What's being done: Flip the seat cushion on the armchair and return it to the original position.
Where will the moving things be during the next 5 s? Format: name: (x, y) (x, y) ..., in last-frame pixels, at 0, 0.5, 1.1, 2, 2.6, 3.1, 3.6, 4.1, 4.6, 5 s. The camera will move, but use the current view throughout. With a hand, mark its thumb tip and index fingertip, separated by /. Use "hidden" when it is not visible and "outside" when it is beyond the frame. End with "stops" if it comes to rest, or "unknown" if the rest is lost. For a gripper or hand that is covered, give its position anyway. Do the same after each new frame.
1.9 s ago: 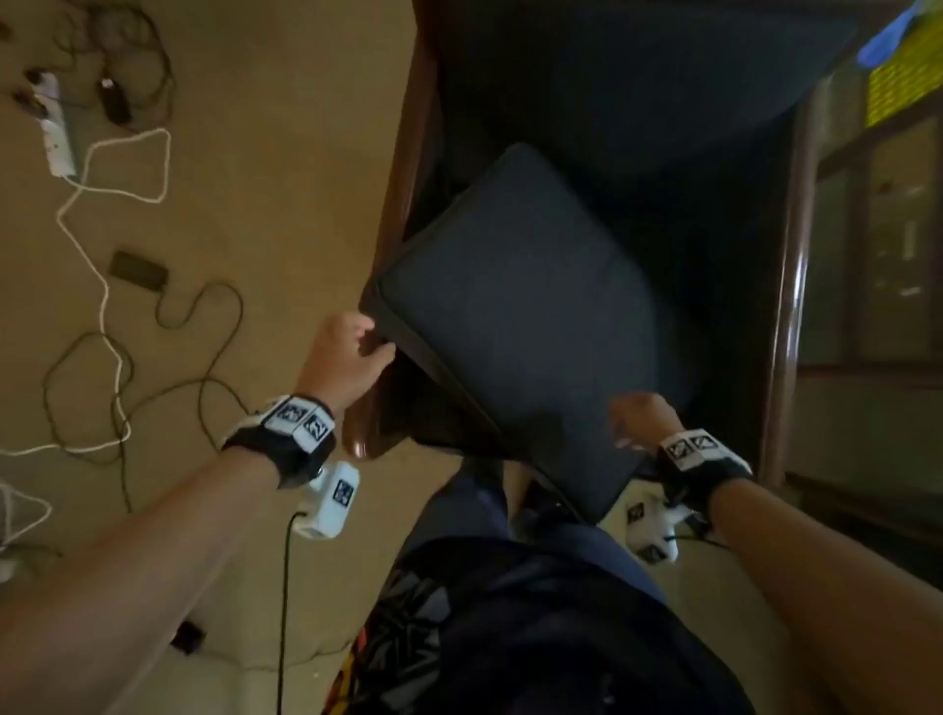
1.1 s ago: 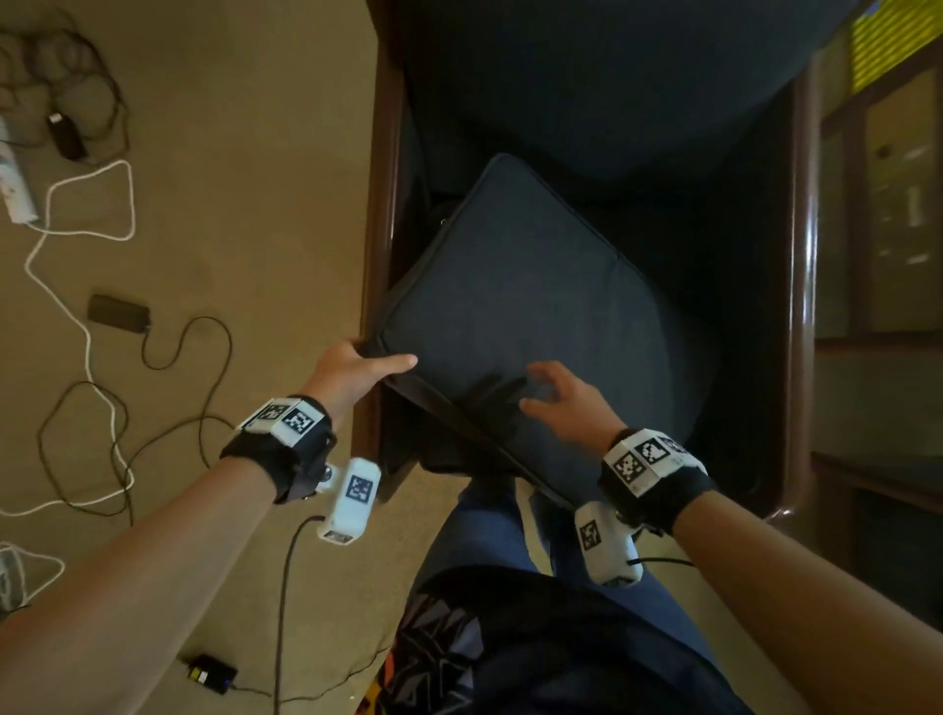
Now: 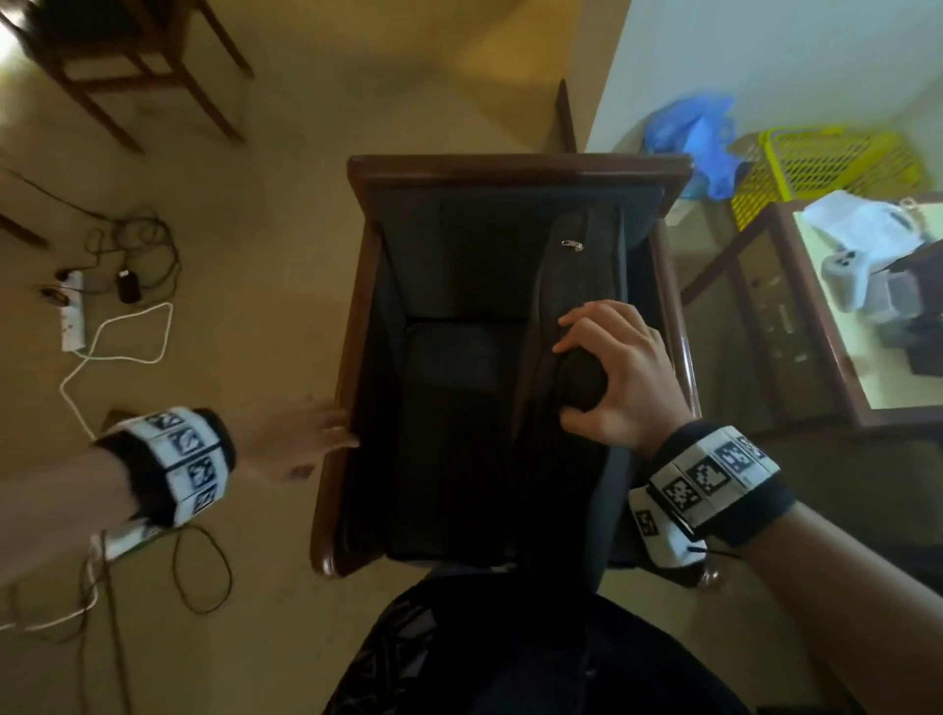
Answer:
dark grey square cushion: (572, 398) (590, 415) (575, 432) (517, 441) (525, 453) (505, 453) (512, 492) (521, 437) (503, 432) (500, 470)
left hand: (318, 471)/(367, 436) (543, 473)/(556, 355) (552, 514)/(524, 404) (413, 500)/(405, 415) (458, 498)/(463, 418) (380, 390)/(360, 409) (376, 466)/(367, 486) (378, 382)/(377, 402) (355, 374)/(356, 412) (359, 414)/(365, 443)
right hand: (557, 408)/(558, 354) (600, 459)/(595, 395) (551, 413)/(585, 390) (661, 411)/(699, 414) (725, 445)/(741, 447) (681, 408)/(728, 432) (686, 465)/(720, 483) (726, 416)/(751, 436) (653, 391)/(714, 384) (666, 439)/(691, 472)

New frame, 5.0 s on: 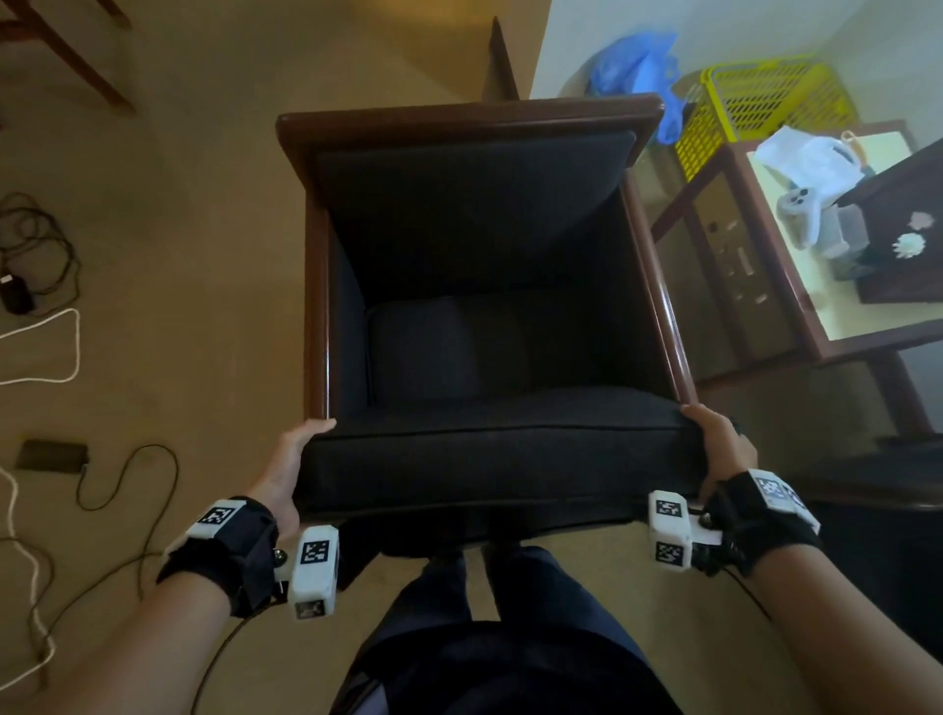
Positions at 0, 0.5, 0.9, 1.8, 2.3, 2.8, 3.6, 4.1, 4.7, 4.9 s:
dark grey square cushion: (501, 454) (514, 405) (503, 303) (495, 254) (506, 326) (501, 284) (497, 231) (487, 193) (490, 198) (488, 183)
left hand: (344, 423)/(356, 452) (328, 382)/(338, 391) (336, 280)/(345, 298) (327, 219)/(319, 246) (361, 309)/(367, 340) (350, 277)/(354, 303) (354, 229)/(325, 212) (353, 181)/(317, 164) (355, 253)/(315, 182) (368, 212)/(330, 152)
right hand: (678, 404)/(697, 431) (708, 362)/(720, 365) (669, 296)/(679, 297) (655, 198)/(663, 251) (639, 295)/(640, 323) (648, 258)/(640, 271) (634, 214)/(658, 196) (618, 157)/(646, 150) (646, 173)/(650, 177) (642, 146)/(638, 166)

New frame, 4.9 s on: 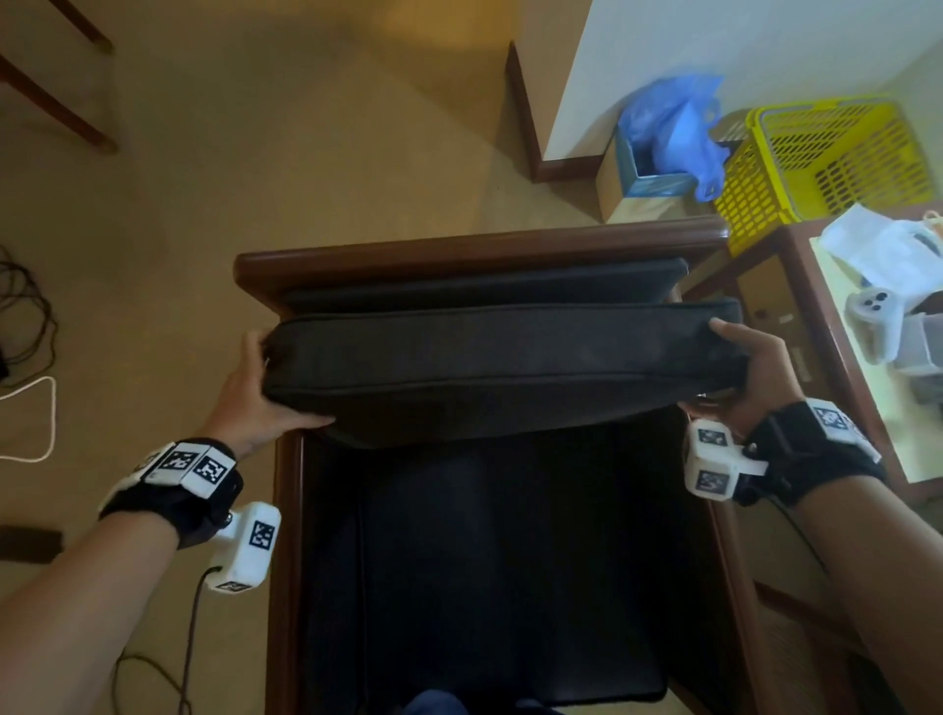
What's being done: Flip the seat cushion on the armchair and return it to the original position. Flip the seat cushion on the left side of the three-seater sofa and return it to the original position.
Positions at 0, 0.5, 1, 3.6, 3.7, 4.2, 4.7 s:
dark grey square cushion: (501, 372) (485, 348) (480, 354) hidden hidden hidden hidden
left hand: (340, 424)/(293, 338) (342, 382)/(291, 305) (300, 333)/(276, 328) unknown
right hand: (707, 324)/(696, 334) (664, 283)/(677, 295) (664, 289)/(714, 306) unknown

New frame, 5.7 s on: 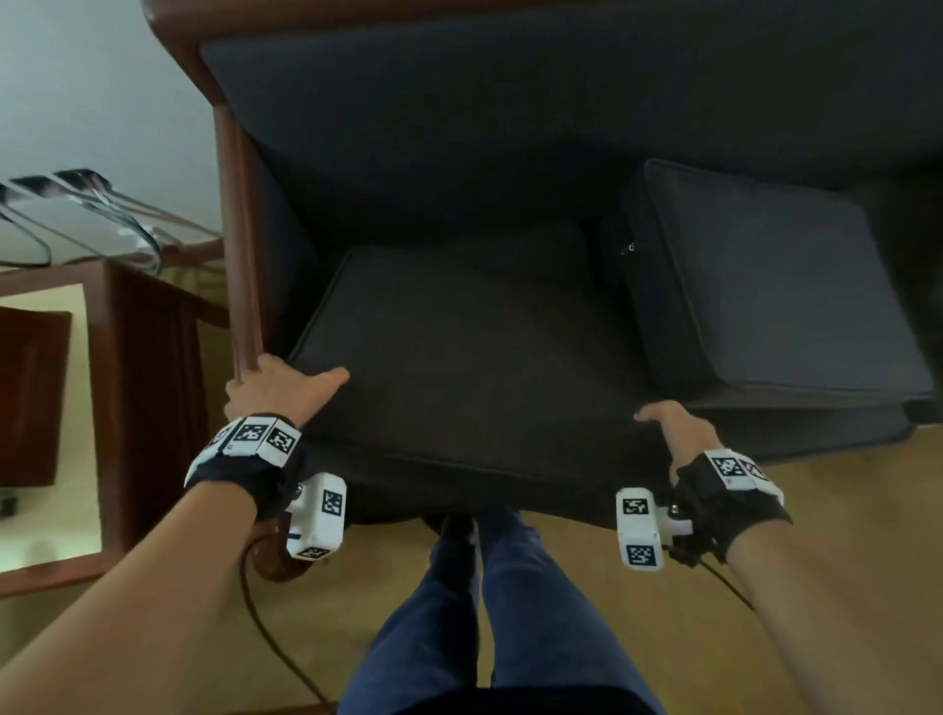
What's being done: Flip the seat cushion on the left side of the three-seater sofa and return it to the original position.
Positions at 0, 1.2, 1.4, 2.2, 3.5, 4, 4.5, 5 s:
dark grey square cushion: (479, 376) (459, 350) (456, 354) (454, 351) (441, 237) (460, 262) (470, 254) (444, 168)
left hand: (343, 369)/(268, 369) (329, 313)/(261, 254) (346, 321)/(292, 254) (330, 385)/(346, 296) (352, 282)/(309, 194) (202, 229)/(188, 269) (221, 195)/(204, 219) (227, 49)/(213, 117)
right hand: (631, 411)/(640, 426) (667, 302)/(690, 327) (608, 336)/(645, 329) (552, 420)/(570, 330) (536, 240)/(534, 129) (684, 84)/(677, 161) (677, 136)/(677, 154) (629, 10)/(640, 83)

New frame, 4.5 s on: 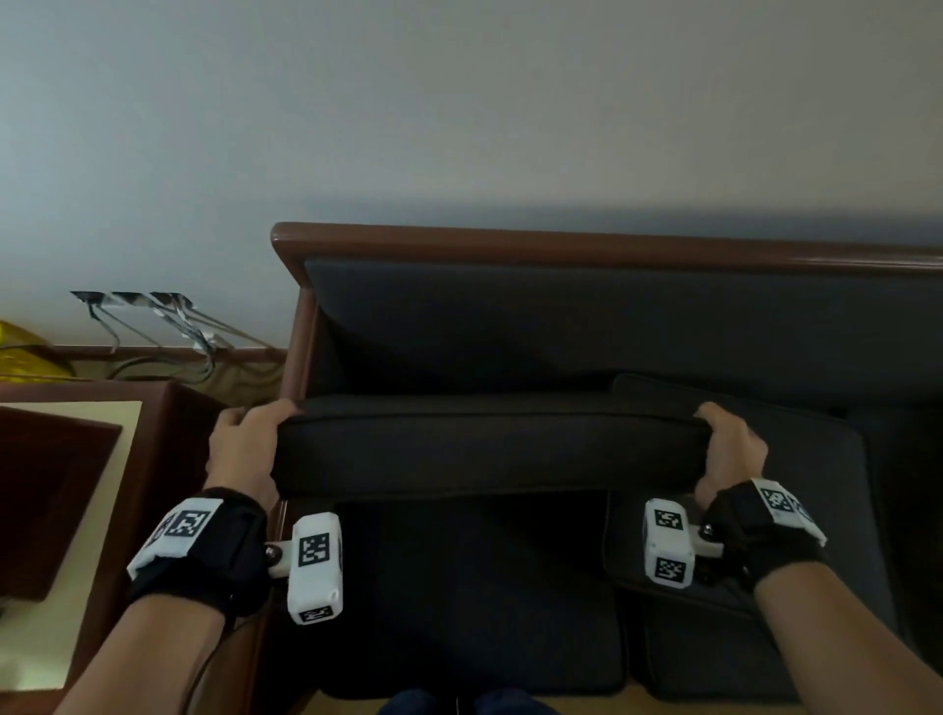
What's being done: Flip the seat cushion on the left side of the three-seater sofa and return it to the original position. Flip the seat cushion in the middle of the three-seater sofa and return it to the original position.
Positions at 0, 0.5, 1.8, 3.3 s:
dark grey square cushion: (494, 447) (482, 361) (438, 334) (438, 334)
left hand: (292, 403)/(270, 404) (327, 284)/(300, 311) unknown
right hand: (689, 410)/(689, 415) (654, 298)/(660, 336) unknown

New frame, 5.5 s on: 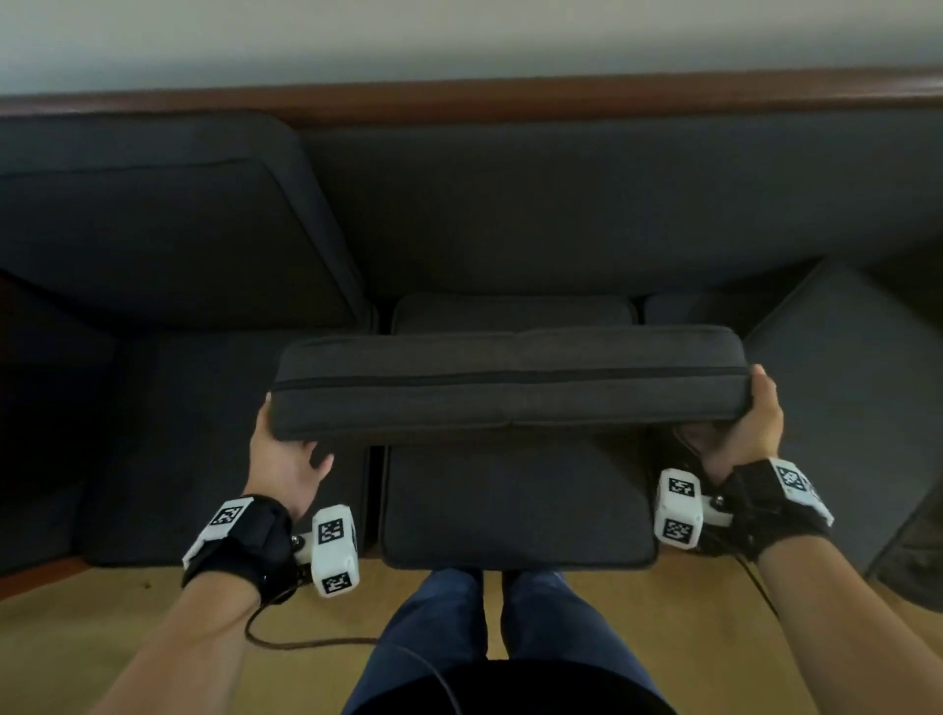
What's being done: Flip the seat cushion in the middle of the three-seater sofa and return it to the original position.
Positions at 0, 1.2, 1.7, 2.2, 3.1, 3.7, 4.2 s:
dark grey square cushion: (510, 383) (527, 419) (548, 458) (551, 378) (499, 354) (562, 368) (539, 360)
left hand: (295, 402)/(294, 396) (315, 437)/(283, 415) (400, 542)/(385, 401) (394, 437)/(395, 308) (499, 383)/(502, 245) (427, 437)/(389, 302) (594, 408)/(539, 232)
right hand: (739, 357)/(713, 370) (425, 460)/(416, 371) (588, 496)/(585, 407) (649, 456)/(700, 344) (547, 393)/(547, 255) (653, 450)/(681, 323) (712, 401)/(721, 265)

